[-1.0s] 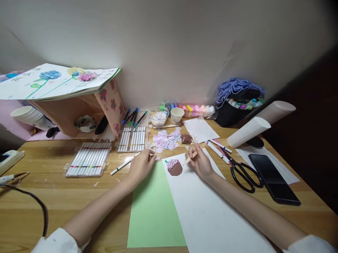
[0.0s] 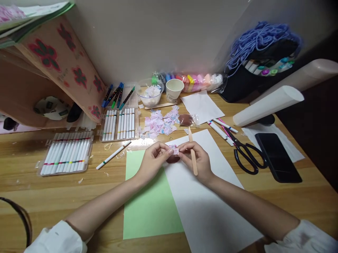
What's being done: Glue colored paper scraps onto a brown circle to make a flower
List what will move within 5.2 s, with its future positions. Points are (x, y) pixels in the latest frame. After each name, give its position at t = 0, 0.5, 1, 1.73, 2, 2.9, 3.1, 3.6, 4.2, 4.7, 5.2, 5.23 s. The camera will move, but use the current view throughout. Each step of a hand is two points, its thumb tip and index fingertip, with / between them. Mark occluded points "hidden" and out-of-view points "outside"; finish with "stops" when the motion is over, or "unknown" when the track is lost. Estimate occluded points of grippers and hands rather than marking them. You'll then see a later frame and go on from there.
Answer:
wooden craft stick: (193, 152) (195, 152) (194, 152) (195, 154) (202, 148) (199, 155) (199, 156) (197, 170) (190, 164) (181, 154) (198, 150) (198, 149)
small lilac paper scrap: (175, 151) (175, 151) (175, 151) (176, 153) (166, 147) (162, 160) (165, 162) (166, 159) (166, 157) stops
left hand: (175, 149)/(170, 153) (174, 149)/(170, 153) (175, 150)/(170, 152) (174, 156)/(177, 155) (164, 148)/(166, 149) (161, 161)/(158, 163) (163, 162)/(161, 161) (162, 158)/(162, 160) (159, 154)/(160, 156) (158, 155)/(160, 152) (151, 145)/(153, 144) (151, 143)/(153, 142)
right hand: (178, 154)/(181, 152) (180, 153)/(185, 153) (180, 154)/(185, 154) (180, 155)/(187, 156) (186, 147)/(193, 148) (193, 154)/(185, 157) (193, 152)/(186, 156) (195, 164)/(182, 174) (182, 160)/(175, 166) (173, 148)/(172, 160) (199, 138)/(188, 150) (199, 137)/(188, 150)

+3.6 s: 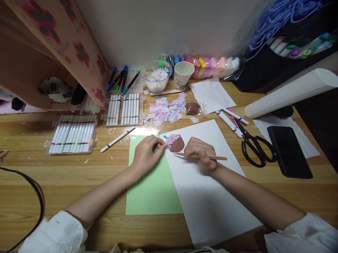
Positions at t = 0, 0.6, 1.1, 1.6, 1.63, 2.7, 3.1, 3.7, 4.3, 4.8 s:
wooden craft stick: (202, 157) (194, 151) (186, 141) (204, 137) (203, 137) (201, 148) (198, 154) (194, 151) (192, 150) (183, 143)
small lilac paper scrap: hidden hidden hidden (156, 125) (155, 125) (168, 151) (169, 149) (169, 143) stops
left hand: (165, 145)/(165, 147) (162, 141)/(163, 143) (161, 142)/(163, 139) (155, 131)/(157, 130) (155, 129)/(156, 128) (165, 156)/(161, 159) (166, 148)/(163, 148) (164, 142)/(162, 144) (163, 139)/(163, 140) (163, 140)/(163, 140)
right hand: (200, 150)/(185, 160) (186, 146)/(178, 153) (178, 134)/(176, 147) (206, 125)/(193, 138) (206, 125)/(193, 138) (200, 140)/(187, 152) (196, 147)/(185, 156) (189, 147)/(180, 153) (186, 144)/(178, 151) (174, 139)/(175, 149)

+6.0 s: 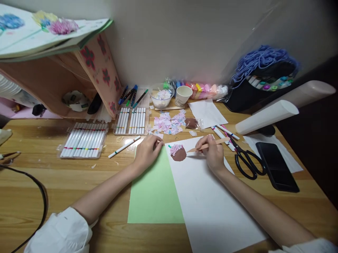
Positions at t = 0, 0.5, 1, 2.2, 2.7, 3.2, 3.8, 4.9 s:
wooden craft stick: (208, 145) (206, 146) (205, 147) (201, 153) (207, 145) (193, 130) (198, 140) (202, 147)
small lilac paper scrap: hidden (160, 135) (160, 138) (174, 152) (171, 146) hidden hidden hidden
small pink-purple paper scrap: hidden hidden hidden hidden hidden hidden (162, 128) (164, 137)
left hand: (161, 142)/(161, 143) (157, 136)/(155, 137) (159, 143)/(156, 146) (172, 150)/(171, 156) (170, 144)/(169, 148) (162, 127)/(161, 130) (165, 130)/(162, 132) (165, 131)/(164, 133)
right hand: (210, 135)/(198, 149) (206, 135)/(199, 148) (207, 135)/(199, 148) (190, 153)/(187, 154) (191, 146)/(198, 148) (182, 132)/(186, 133) (185, 143)/(190, 145) (193, 145)/(192, 149)

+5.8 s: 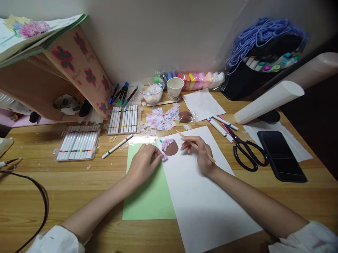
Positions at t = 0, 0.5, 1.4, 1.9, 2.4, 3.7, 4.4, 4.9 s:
wooden craft stick: (196, 148) (196, 152) (188, 146) (192, 136) (197, 138) (200, 146) (192, 150) (180, 135)
small pink-purple paper scrap: (164, 157) (172, 145) (170, 143) (170, 143) (170, 143) hidden hidden hidden
small lilac paper scrap: hidden hidden hidden hidden (158, 127) (170, 145) (173, 143) (174, 143)
left hand: (161, 155)/(160, 158) (169, 143)/(167, 146) (157, 139)/(159, 140) (156, 140)/(159, 140) (158, 129)/(156, 129) (168, 147)/(166, 150) (170, 143)/(166, 145) (154, 140)/(153, 144)
right hand: (200, 142)/(183, 140) (193, 144)/(188, 157) (183, 137)/(183, 151) (187, 125)/(185, 142) (199, 126)/(191, 140) (201, 135)/(192, 150) (189, 142)/(186, 155) (176, 127)/(178, 143)

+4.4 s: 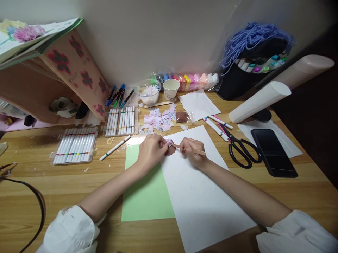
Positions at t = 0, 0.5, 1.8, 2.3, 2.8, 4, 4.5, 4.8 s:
wooden craft stick: (189, 150) (176, 135) (200, 138) (198, 140) (198, 140) (183, 160) (180, 159) (184, 160)
small pale paper scrap: hidden hidden hidden (151, 129) (160, 135) (152, 136) stops
left hand: (167, 143)/(164, 146) (152, 141)/(151, 145) (152, 142)/(157, 143) (150, 131)/(148, 133) (159, 134)/(158, 138) (152, 135)/(150, 139) stops
right hand: (185, 141)/(183, 154) (172, 127)/(175, 144) (207, 126)/(197, 140) (202, 128)/(194, 141) (203, 129)/(195, 142) (177, 160)/(168, 150) (172, 162)/(166, 154) (177, 160)/(167, 151)

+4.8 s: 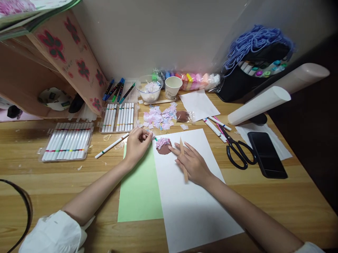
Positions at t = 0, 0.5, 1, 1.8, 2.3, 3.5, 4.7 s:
right hand: (176, 160)/(167, 150) (178, 157)/(171, 145) (175, 156)/(170, 142) (178, 158)/(171, 147) (175, 163)/(166, 156) (176, 163)/(167, 151) (177, 163)/(167, 155)

